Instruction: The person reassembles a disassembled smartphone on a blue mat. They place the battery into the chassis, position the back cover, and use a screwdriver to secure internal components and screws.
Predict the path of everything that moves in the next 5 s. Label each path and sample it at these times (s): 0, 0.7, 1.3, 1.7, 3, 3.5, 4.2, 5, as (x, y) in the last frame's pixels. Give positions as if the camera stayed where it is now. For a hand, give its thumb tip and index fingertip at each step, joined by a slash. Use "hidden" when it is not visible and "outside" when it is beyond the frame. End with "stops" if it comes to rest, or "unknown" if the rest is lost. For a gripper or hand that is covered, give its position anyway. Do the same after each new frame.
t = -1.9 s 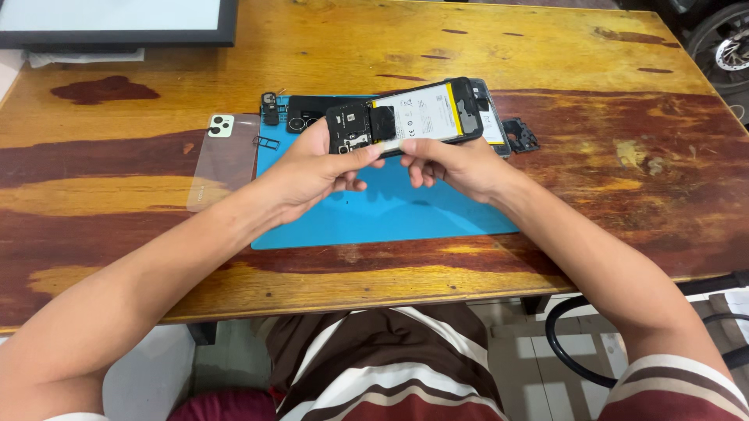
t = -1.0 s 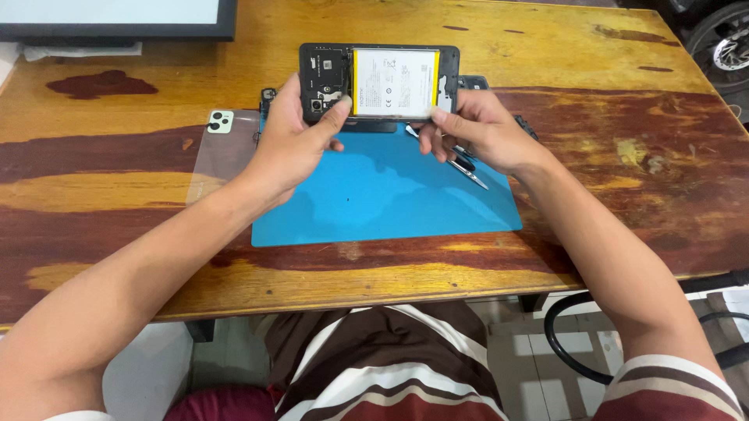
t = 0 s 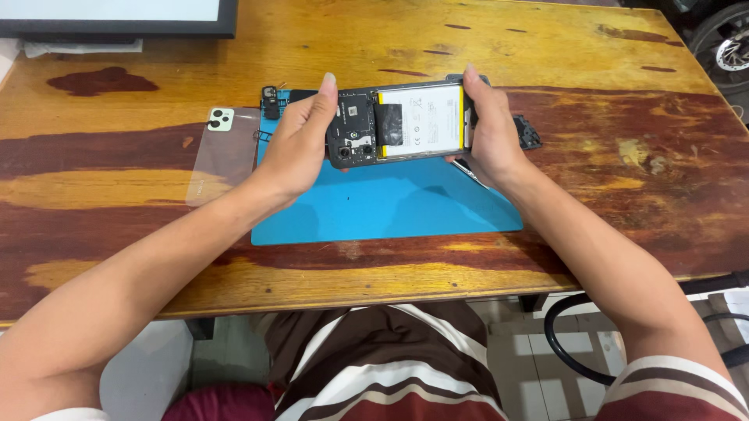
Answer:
opened black phone chassis with white battery: (398, 123) (385, 116) (380, 160) (371, 194) (380, 201) stops
small black phone speaker module: (270, 102) (270, 102) (270, 102) hidden hidden hidden (264, 99) (280, 77)
black phone back cover with white sticker: (307, 95) (307, 95) (307, 95) (307, 95) (335, 119) (336, 119) (347, 115) (347, 115)
left hand: (329, 80)/(359, 131) (314, 72)/(327, 132) (350, 105)/(348, 141) (291, 91)/(272, 110) (323, 141)/(314, 107) (319, 142)/(311, 106) (251, 84)/(244, 83) (292, 83)/(284, 67)
right hand: (474, 69)/(429, 99) (443, 76)/(423, 95) (391, 202)/(387, 126) (377, 233)/(361, 163) (428, 147)/(429, 130) (422, 142)/(425, 122) (430, 142)/(430, 114) (432, 134)/(429, 116)

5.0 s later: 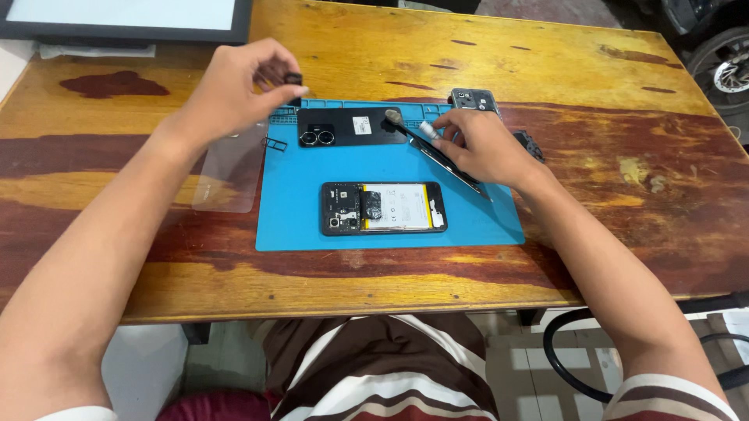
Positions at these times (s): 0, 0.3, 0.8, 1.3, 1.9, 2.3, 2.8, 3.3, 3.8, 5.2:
silver precision screwdriver: (433, 133) (432, 121) (434, 147) (458, 122) (451, 127) (442, 138) (429, 149) (416, 167) (412, 161) (431, 146)
small black phone speaker module: (294, 85) (341, 121) (386, 157) (385, 158) (365, 151) (361, 168) (372, 157) (385, 167) (390, 171) hidden
left hand: (303, 91)/(296, 76) (340, 136)/(347, 137) (370, 174)/(377, 184) (367, 171)/(375, 181) (356, 151)/(361, 142) (357, 180)/(362, 165) (355, 160)/(353, 154) (375, 173)/(368, 170) (377, 176)/(370, 173) (363, 160)/(343, 143)
right hand: (437, 144)/(434, 127) (435, 133)/(432, 113) (405, 159)/(397, 162) (429, 125)/(436, 133) (443, 136)/(439, 111) (439, 147)/(432, 128) (408, 159)/(408, 133) (394, 189)/(393, 178) (396, 184)/(393, 176) (418, 155)/(414, 148)

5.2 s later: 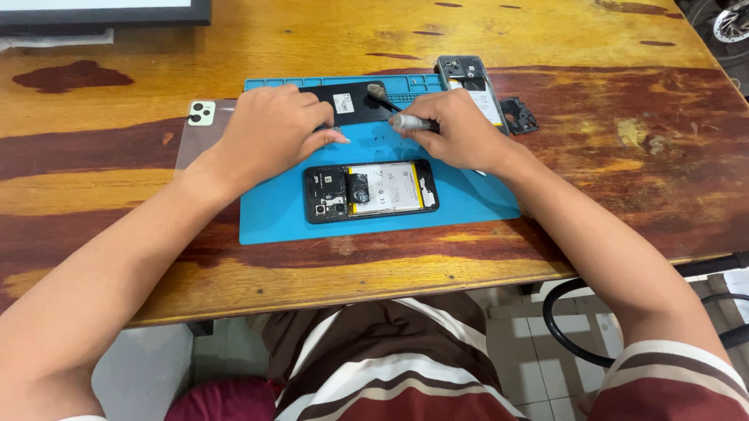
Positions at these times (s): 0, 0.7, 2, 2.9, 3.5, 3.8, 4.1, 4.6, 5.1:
silver precision screwdriver: (414, 123) (411, 127) (417, 89) (411, 104) (411, 107) (411, 107) (412, 107) (426, 99) (421, 107)
left hand: (344, 143)/(322, 127) (344, 147)/(325, 138) (344, 152)/(327, 138) (376, 171)/(366, 158) (377, 171)/(365, 157) (378, 170)/(364, 158) (379, 175)/(370, 145) (382, 229)/(387, 162) (374, 222)/(362, 162)
right hand: (402, 133)/(397, 126) (400, 140)/(398, 131) (408, 94)/(418, 53) (413, 105)/(433, 68) (411, 110)/(431, 76) (410, 115)/(428, 80) (410, 115)/(428, 80) (418, 95)/(439, 60) (418, 97)/(434, 64)

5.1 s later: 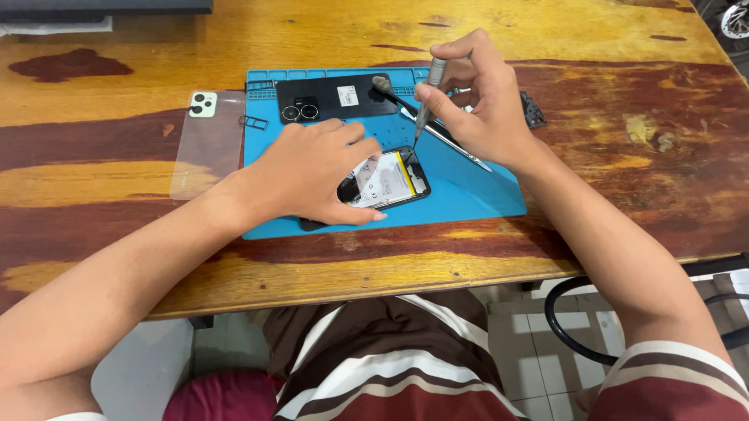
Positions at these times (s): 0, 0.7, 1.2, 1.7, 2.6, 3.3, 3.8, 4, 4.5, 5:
silver precision screwdriver: (427, 101) (426, 100) (420, 104) (414, 104) (415, 106) (432, 80) (433, 80) (437, 80) (434, 111) (428, 129)
right hand: (424, 90)/(442, 56) (421, 90)/(440, 56) (414, 101)/(430, 68) (426, 96)/(419, 75) (416, 103)/(423, 68) (423, 76)/(461, 53) (429, 73)/(462, 51) (431, 71)/(466, 48) (421, 95)/(442, 66) (415, 114)/(426, 87)

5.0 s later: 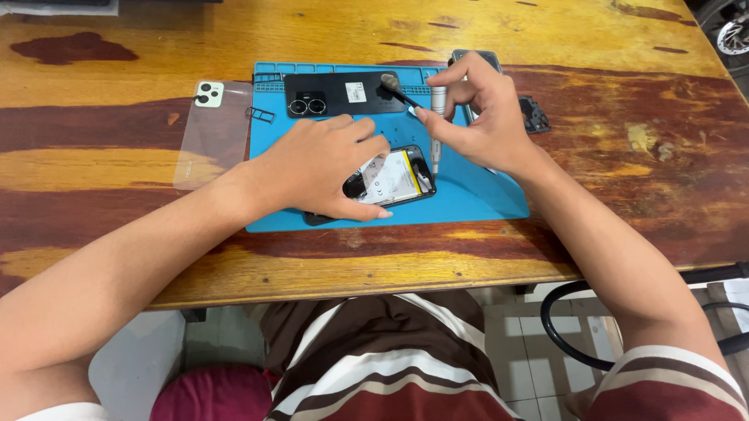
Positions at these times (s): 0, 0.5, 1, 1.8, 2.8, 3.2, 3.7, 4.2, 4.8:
silver precision screwdriver: (437, 129) (435, 129) (437, 128) (434, 130) (432, 147) (429, 143) (426, 144) (427, 141) (437, 143)
right hand: (424, 114)/(436, 87) (422, 114)/(436, 87) (426, 112)/(438, 87) (422, 117)/(436, 90) (427, 133)/(444, 126) (431, 143)/(431, 122) (431, 154)/(419, 118) (431, 149)/(421, 109) (430, 158)/(449, 118)

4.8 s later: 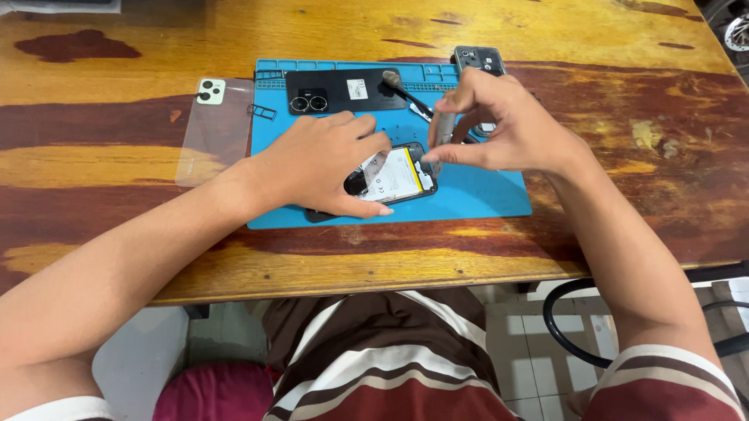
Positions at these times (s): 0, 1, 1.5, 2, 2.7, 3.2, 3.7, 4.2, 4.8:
silver precision screwdriver: (440, 140) (437, 141) (440, 143) (436, 135) (439, 106) (434, 125) (427, 122) stops
left hand: (384, 215)/(375, 154) (375, 129)/(380, 115) (379, 141)/(384, 132) (379, 135)/(370, 128) (385, 122)/(376, 121) (358, 71)/(355, 103) (362, 77)/(363, 105) (362, 77)/(365, 107) (366, 80)/(368, 109)
right hand: (433, 155)/(452, 114) (458, 160)/(446, 123) (455, 160)/(452, 125) (439, 153)/(433, 112) (439, 115)/(458, 75) (426, 137)/(475, 122) (420, 133)/(459, 126) (419, 132)/(462, 124) (422, 123)/(468, 119)

